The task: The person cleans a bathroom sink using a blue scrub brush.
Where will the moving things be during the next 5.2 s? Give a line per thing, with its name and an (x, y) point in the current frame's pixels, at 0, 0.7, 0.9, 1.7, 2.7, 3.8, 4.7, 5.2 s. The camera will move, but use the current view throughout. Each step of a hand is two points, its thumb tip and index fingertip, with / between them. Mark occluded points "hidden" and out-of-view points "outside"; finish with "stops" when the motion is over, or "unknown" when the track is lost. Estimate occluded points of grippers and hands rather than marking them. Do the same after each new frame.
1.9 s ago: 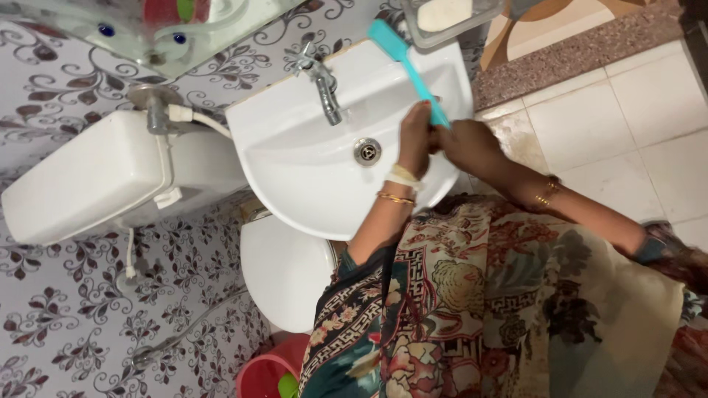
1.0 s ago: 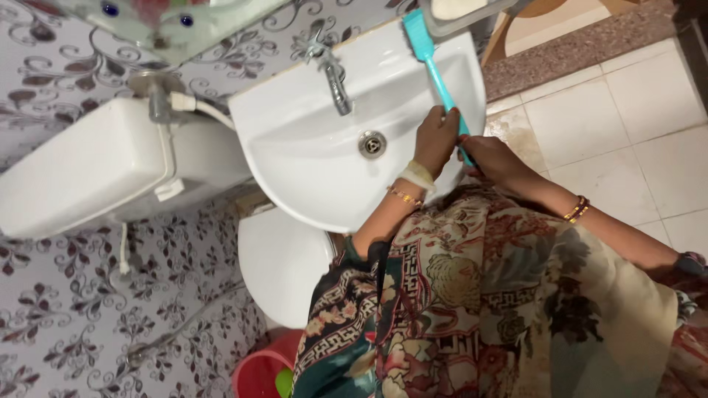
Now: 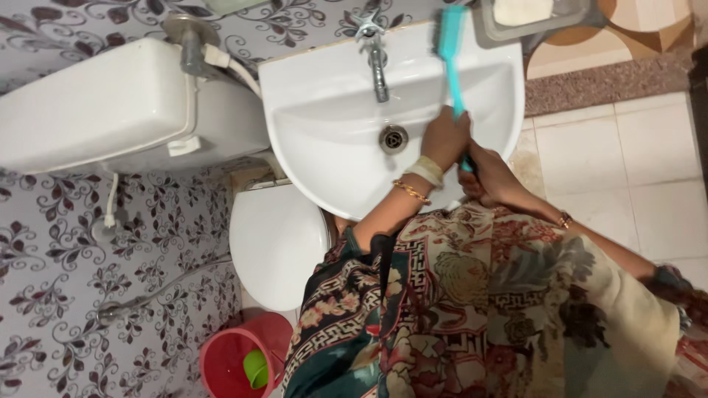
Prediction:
turquoise scrub brush: (455, 84) (400, 103) (388, 99) (335, 111) (364, 107) (370, 116) (312, 132) (326, 126)
left hand: (466, 114)/(455, 120) (417, 128)/(411, 134) (402, 121)/(402, 131) (352, 123)/(355, 131) (381, 125)/(382, 135) (386, 134)/(385, 135) (337, 141)/(345, 152) (349, 138)/(356, 147)
right hand: (466, 139)/(465, 167) (419, 148)/(421, 174) (408, 150)/(406, 171) (351, 154)/(357, 174) (370, 159)/(368, 178) (381, 165)/(384, 188) (354, 163)/(366, 183) (363, 162)/(373, 182)

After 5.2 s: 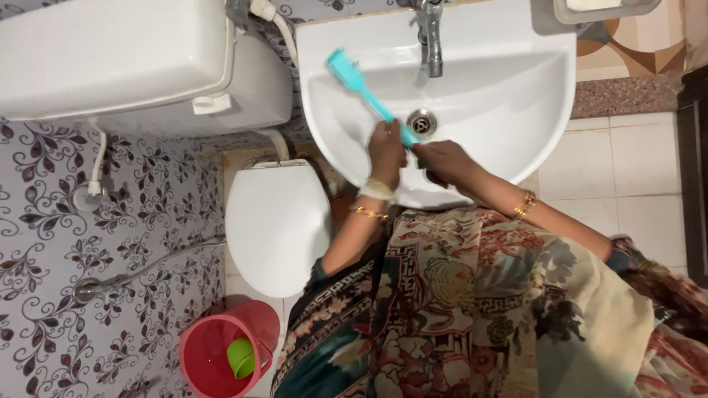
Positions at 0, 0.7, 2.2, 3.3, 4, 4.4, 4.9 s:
turquoise scrub brush: (375, 103) (361, 80) (338, 134) (427, 81) (351, 79) (425, 85) (435, 91)
left hand: (396, 119)/(400, 131) (377, 97)/(382, 111) (360, 137)/(369, 147) (436, 105)/(433, 119) (371, 99)/(372, 112) (427, 111)/(422, 118) (445, 110)/(445, 121)
right hand: (414, 145)/(421, 169) (386, 123)/(387, 145) (378, 151)/(399, 170) (445, 128)/(441, 151) (379, 121)/(384, 145) (431, 142)/(428, 157) (449, 138)/(448, 162)

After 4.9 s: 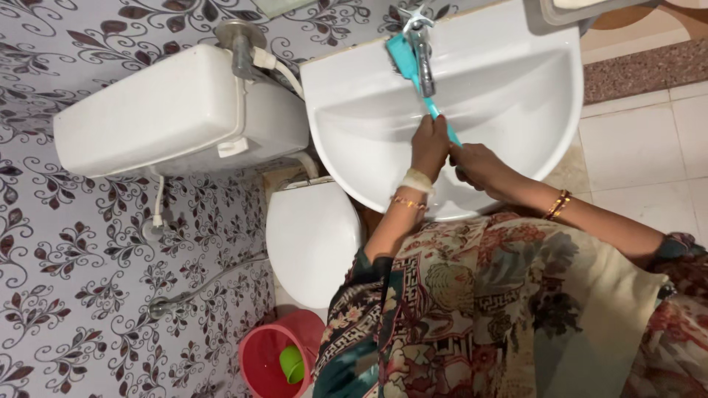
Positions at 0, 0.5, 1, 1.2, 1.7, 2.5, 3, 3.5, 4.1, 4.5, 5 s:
turquoise scrub brush: (426, 99) (476, 102) (540, 93) (509, 83) (516, 66) (591, 52) (606, 47) (612, 49) (615, 67) (559, 73) (506, 97)
left hand: (439, 116)/(442, 127) (496, 121)/(505, 125) (552, 118)/(552, 131) (526, 100)/(527, 115) (527, 92)/(526, 107) (604, 75)/(596, 93) (616, 84)/(623, 85) (634, 69)/(634, 83) (622, 94)/(622, 109) (573, 100)/(576, 112) (532, 118)/(533, 126)
right hand: (445, 144)/(449, 166) (513, 145)/(521, 164) (579, 144)/(562, 169) (541, 127)/(534, 156) (551, 111)/(539, 143) (620, 97)/(602, 132) (623, 113)/(611, 119) (631, 117)/(622, 106) (625, 131)/(617, 150) (580, 131)/(575, 154) (532, 152)/(536, 170)

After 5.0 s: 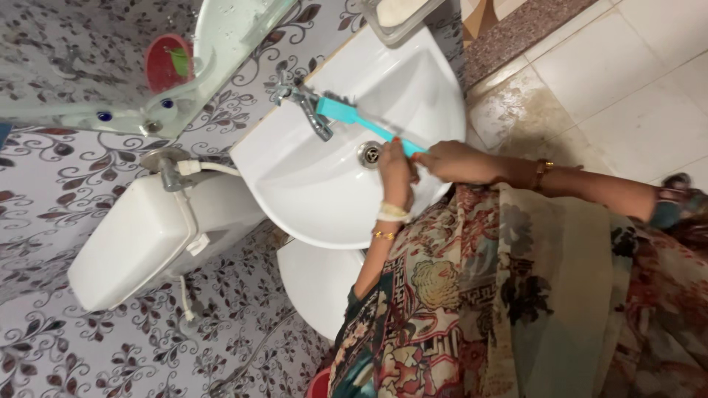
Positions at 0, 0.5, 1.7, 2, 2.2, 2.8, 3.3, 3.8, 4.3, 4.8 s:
turquoise scrub brush: (374, 129) (372, 124) (365, 134) (356, 131) (351, 125) (393, 99) (384, 95) (373, 106) (379, 108) (390, 134)
left hand: (397, 140)/(403, 146) (394, 136)/(404, 138) (391, 130)/(400, 147) (376, 132)/(389, 145) (374, 126)/(387, 137) (418, 100)/(427, 109) (408, 102)/(421, 106) (396, 112)/(411, 113) (402, 120)/(416, 127) (412, 141)/(426, 152)
right hand: (425, 160)/(442, 171) (422, 158)/(429, 164) (406, 160)/(419, 180) (394, 150)/(405, 173) (389, 147)/(401, 168) (425, 132)/(435, 158) (429, 119)/(453, 132) (416, 130)/(438, 139) (420, 138)/(442, 148) (423, 169)/(437, 192)

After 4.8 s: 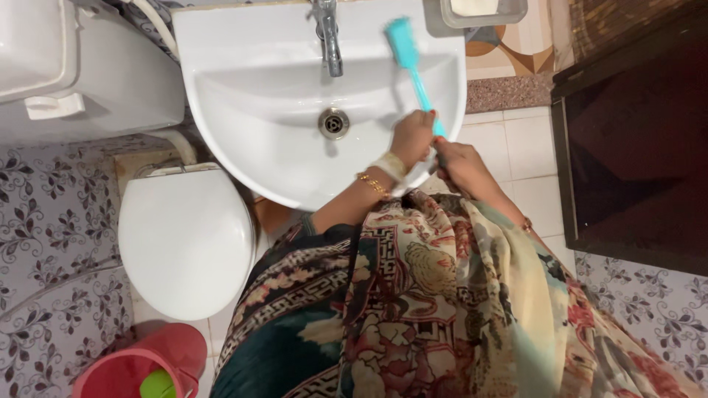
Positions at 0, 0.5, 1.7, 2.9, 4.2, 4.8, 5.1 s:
turquoise scrub brush: (420, 91) (431, 94) (379, 62) (370, 84) (282, 60) (283, 61) (324, 59)
left hand: (434, 110)/(433, 129) (445, 114)/(435, 129) (398, 89)/(393, 102) (388, 107)/(381, 121) (294, 79)/(303, 91) (292, 88)/(305, 100) (330, 77)/(332, 90)
right hand: (440, 139)/(439, 167) (445, 143)/(439, 170) (397, 111)/(398, 137) (390, 140)/(389, 164) (302, 106)/(300, 133) (305, 113)/(306, 139) (336, 110)/(340, 126)

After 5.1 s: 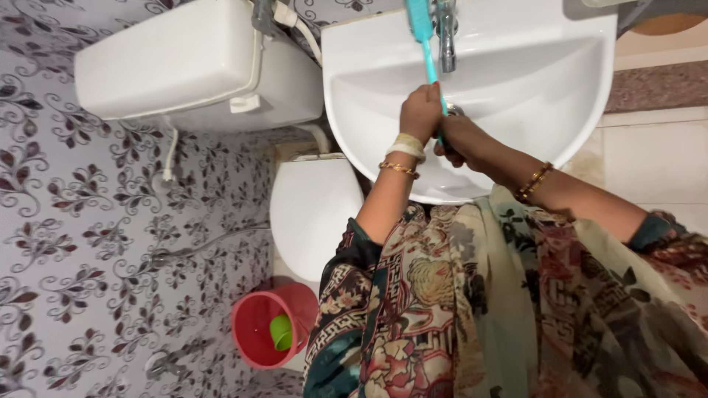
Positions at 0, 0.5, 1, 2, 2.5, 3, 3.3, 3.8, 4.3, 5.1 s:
turquoise scrub brush: (430, 69) (391, 71) (385, 58) (363, 118) (425, 92) (471, 88) (402, 98) (427, 91) (427, 79) (364, 79)
left hand: (434, 85)/(436, 97) (403, 79)/(408, 95) (398, 64)/(406, 81) (380, 118)/(393, 127) (442, 113)/(446, 117) (485, 109)/(487, 124) (417, 108)/(424, 120) (451, 120)/(449, 116) (436, 100)/(441, 113) (386, 88)/(392, 102)
right hand: (436, 117)/(438, 131) (423, 98)/(424, 123) (419, 81)/(427, 106) (406, 132)/(428, 148) (458, 137)/(463, 157) (502, 139)/(505, 163) (446, 135)/(451, 144) (467, 126)/(470, 152) (446, 122)/(446, 150) (398, 107)/(406, 130)

